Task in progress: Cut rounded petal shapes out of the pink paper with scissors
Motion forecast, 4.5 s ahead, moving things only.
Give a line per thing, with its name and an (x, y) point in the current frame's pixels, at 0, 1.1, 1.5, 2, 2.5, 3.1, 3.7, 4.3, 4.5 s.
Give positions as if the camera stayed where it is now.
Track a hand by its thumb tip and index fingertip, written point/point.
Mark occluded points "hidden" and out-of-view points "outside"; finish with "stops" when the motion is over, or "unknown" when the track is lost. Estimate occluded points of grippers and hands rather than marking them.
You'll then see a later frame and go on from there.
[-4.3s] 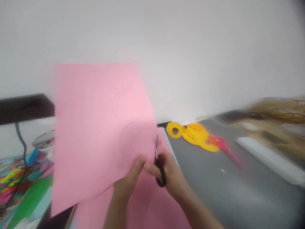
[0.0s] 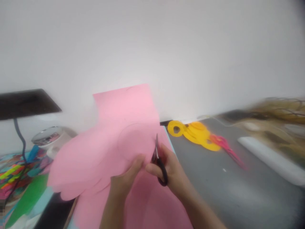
large pink paper sheet with traced outlines: (114, 135) (115, 136) (115, 136) (114, 138) (112, 140) (110, 140) (107, 142) (106, 146) (106, 147)
left hand: (141, 155)/(137, 152) (140, 155)/(138, 158) (140, 156)/(135, 152) (140, 155)/(132, 148) (138, 155)/(130, 146) (137, 155)/(129, 146) (138, 155)/(126, 143) (136, 156)/(124, 143) (137, 156)/(123, 142)

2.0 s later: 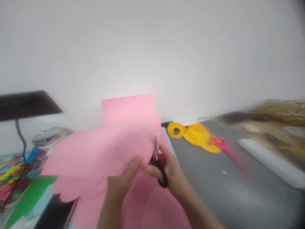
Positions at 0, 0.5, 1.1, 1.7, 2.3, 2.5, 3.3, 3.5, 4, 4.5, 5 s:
large pink paper sheet with traced outlines: (114, 139) (112, 141) (110, 141) (107, 143) (106, 147) (106, 148) (108, 146) (108, 146) stops
left hand: (140, 156)/(132, 149) (138, 157)/(130, 147) (137, 157)/(129, 148) (138, 157)/(126, 144) (136, 157)/(124, 144) (137, 158)/(123, 143) (138, 160)/(127, 147) (138, 160)/(128, 147) (137, 161)/(127, 149) (135, 159)/(124, 146) (132, 158)/(123, 145)
right hand: (140, 173)/(150, 157) (140, 173)/(150, 157) (139, 172)/(150, 158) (138, 175)/(151, 153) (140, 174)/(154, 158) (138, 173)/(151, 154) (143, 176)/(153, 157) (144, 175)/(155, 160) (143, 176)/(157, 165) (142, 174)/(156, 165) (143, 177)/(154, 166)

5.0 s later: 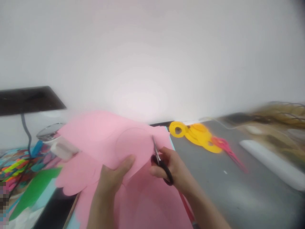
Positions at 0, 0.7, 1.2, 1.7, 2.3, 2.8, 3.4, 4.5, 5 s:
large pink paper sheet with traced outlines: (112, 140) (112, 138) (119, 138) (121, 137) (120, 137) (119, 137) (118, 137) hidden (130, 137)
black-handled scissors: (159, 161) (159, 160) (154, 163) (156, 161) (156, 162) (155, 163) (154, 164) (156, 172) (148, 170)
left hand: (135, 155)/(125, 141) (147, 180)/(142, 158) (140, 147)/(141, 150) (148, 149)/(143, 148) (147, 150)/(139, 144) (142, 152)/(135, 143) (140, 154)/(134, 148) unknown
right hand: (145, 173)/(156, 163) (147, 168)/(152, 161) (139, 169)/(149, 156) (141, 173)/(145, 152) (141, 173)/(155, 170) (140, 174)/(157, 173) (140, 173)/(152, 178) (153, 206)/(145, 170) (136, 187)/(141, 172)

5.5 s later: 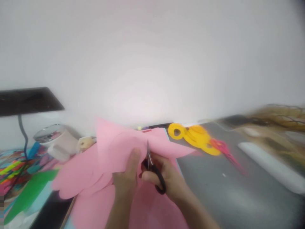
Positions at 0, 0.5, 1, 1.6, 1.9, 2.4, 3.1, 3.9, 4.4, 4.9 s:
large pink paper sheet with traced outlines: (132, 143) (133, 142) (133, 142) (132, 142) (133, 142) (133, 141) (133, 141) (135, 140) (136, 141) (139, 141)
left hand: (139, 148)/(130, 146) (141, 149)/(138, 162) (141, 150)/(138, 162) (140, 150)/(132, 151) (140, 150)/(131, 149) (138, 150)/(129, 148) (139, 149)/(134, 157) (139, 151)/(136, 158) (138, 154)/(129, 149) (136, 149)/(126, 147)
right hand: (138, 177)/(140, 166) (138, 178)/(146, 170) (137, 178)/(148, 172) (138, 176)/(147, 171) (137, 177)/(146, 172) (137, 177)/(141, 171) (132, 177)/(141, 172) (135, 180)/(147, 174) (135, 180)/(146, 175) (131, 178)/(141, 174)

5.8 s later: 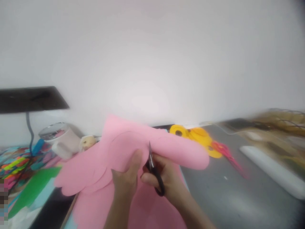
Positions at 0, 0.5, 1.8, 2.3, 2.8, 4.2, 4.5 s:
large pink paper sheet with traced outlines: (143, 139) hidden (147, 135) (149, 135) (151, 135) (151, 133) (154, 136)
right hand: (135, 179)/(149, 173) (135, 180)/(146, 173) (137, 178)/(147, 172) (135, 179)/(144, 172) (135, 178)/(142, 174) stops

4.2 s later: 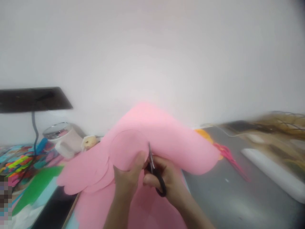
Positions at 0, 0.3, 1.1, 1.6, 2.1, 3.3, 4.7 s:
large pink paper sheet with traced outlines: (153, 134) (156, 136) (156, 134) (156, 134) (159, 139) (161, 138) (136, 128)
left hand: (141, 151)/(134, 150) (143, 149)/(138, 155) (143, 150)/(136, 153) (142, 150)/(139, 151) (144, 150)/(141, 156) (142, 150)/(138, 152) (128, 142)/(133, 145)

